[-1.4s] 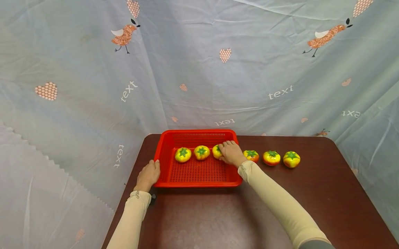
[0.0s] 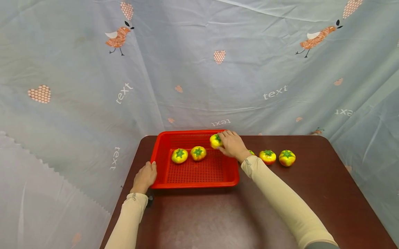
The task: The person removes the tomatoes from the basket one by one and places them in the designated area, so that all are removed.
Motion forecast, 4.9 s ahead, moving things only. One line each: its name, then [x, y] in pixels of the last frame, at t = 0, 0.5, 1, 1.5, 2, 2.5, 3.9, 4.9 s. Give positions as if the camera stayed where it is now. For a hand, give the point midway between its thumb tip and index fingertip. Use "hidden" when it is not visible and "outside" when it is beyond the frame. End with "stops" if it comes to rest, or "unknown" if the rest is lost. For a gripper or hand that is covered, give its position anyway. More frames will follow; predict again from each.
yellow tomato with green top: [216, 141] [228, 137] [242, 144] [248, 163] [249, 175] stops
right hand: [209, 141] [219, 137] [234, 144] [240, 162] [241, 174] [241, 176] [244, 164] [214, 128]

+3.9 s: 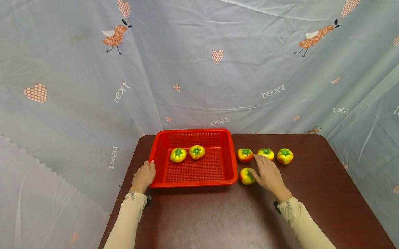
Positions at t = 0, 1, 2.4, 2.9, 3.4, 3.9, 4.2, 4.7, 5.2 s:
right hand: [243, 162] [213, 127] [182, 142] [181, 148] [180, 151] [181, 153] [185, 152] [185, 152] [185, 149]

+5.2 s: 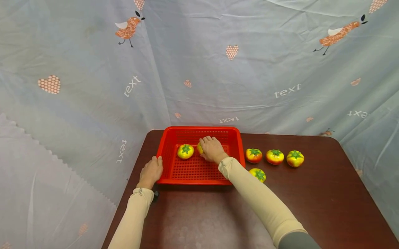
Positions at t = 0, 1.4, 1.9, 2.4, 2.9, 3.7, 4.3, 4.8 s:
yellow tomato with green top: [204, 147] [218, 138] [232, 131] [250, 133] [269, 144] [276, 165] [276, 176] [276, 177]
right hand: [192, 146] [207, 137] [221, 130] [238, 131] [256, 143] [264, 163] [263, 174] [263, 174]

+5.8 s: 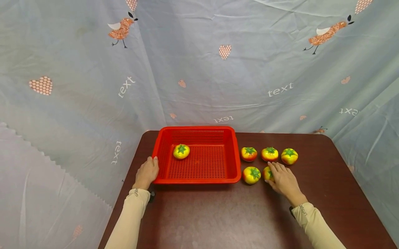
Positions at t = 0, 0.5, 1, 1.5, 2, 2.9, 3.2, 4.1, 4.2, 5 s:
right hand: [258, 171] [256, 162] [252, 153] [242, 144] [229, 135] [204, 119] [195, 116] [180, 127] [178, 129] [169, 139]

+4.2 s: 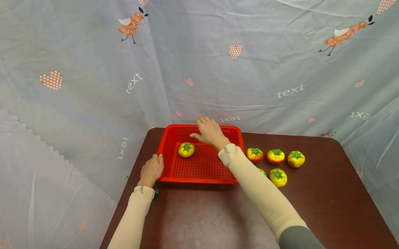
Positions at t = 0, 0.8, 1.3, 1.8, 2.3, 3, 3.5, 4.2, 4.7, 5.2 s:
yellow tomato with green top: [186, 150] [186, 150] [186, 150] [185, 150] [185, 149] [188, 146] [197, 138] [215, 127] [229, 122] [250, 125]
right hand: [185, 127] [175, 137] [174, 142] [174, 146] [176, 147] [178, 144] [187, 136] [205, 125] [220, 120] [240, 123]

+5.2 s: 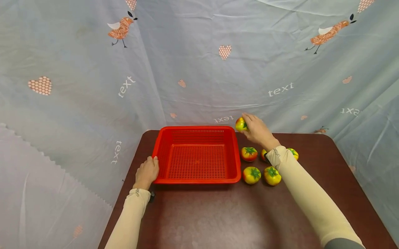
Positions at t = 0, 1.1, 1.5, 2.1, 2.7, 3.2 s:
yellow tomato with green top: [243, 124] [275, 138] [290, 155] [294, 171] [294, 177] [294, 177]
right hand: [233, 123] [266, 136] [281, 152] [284, 168] [284, 174] [284, 175]

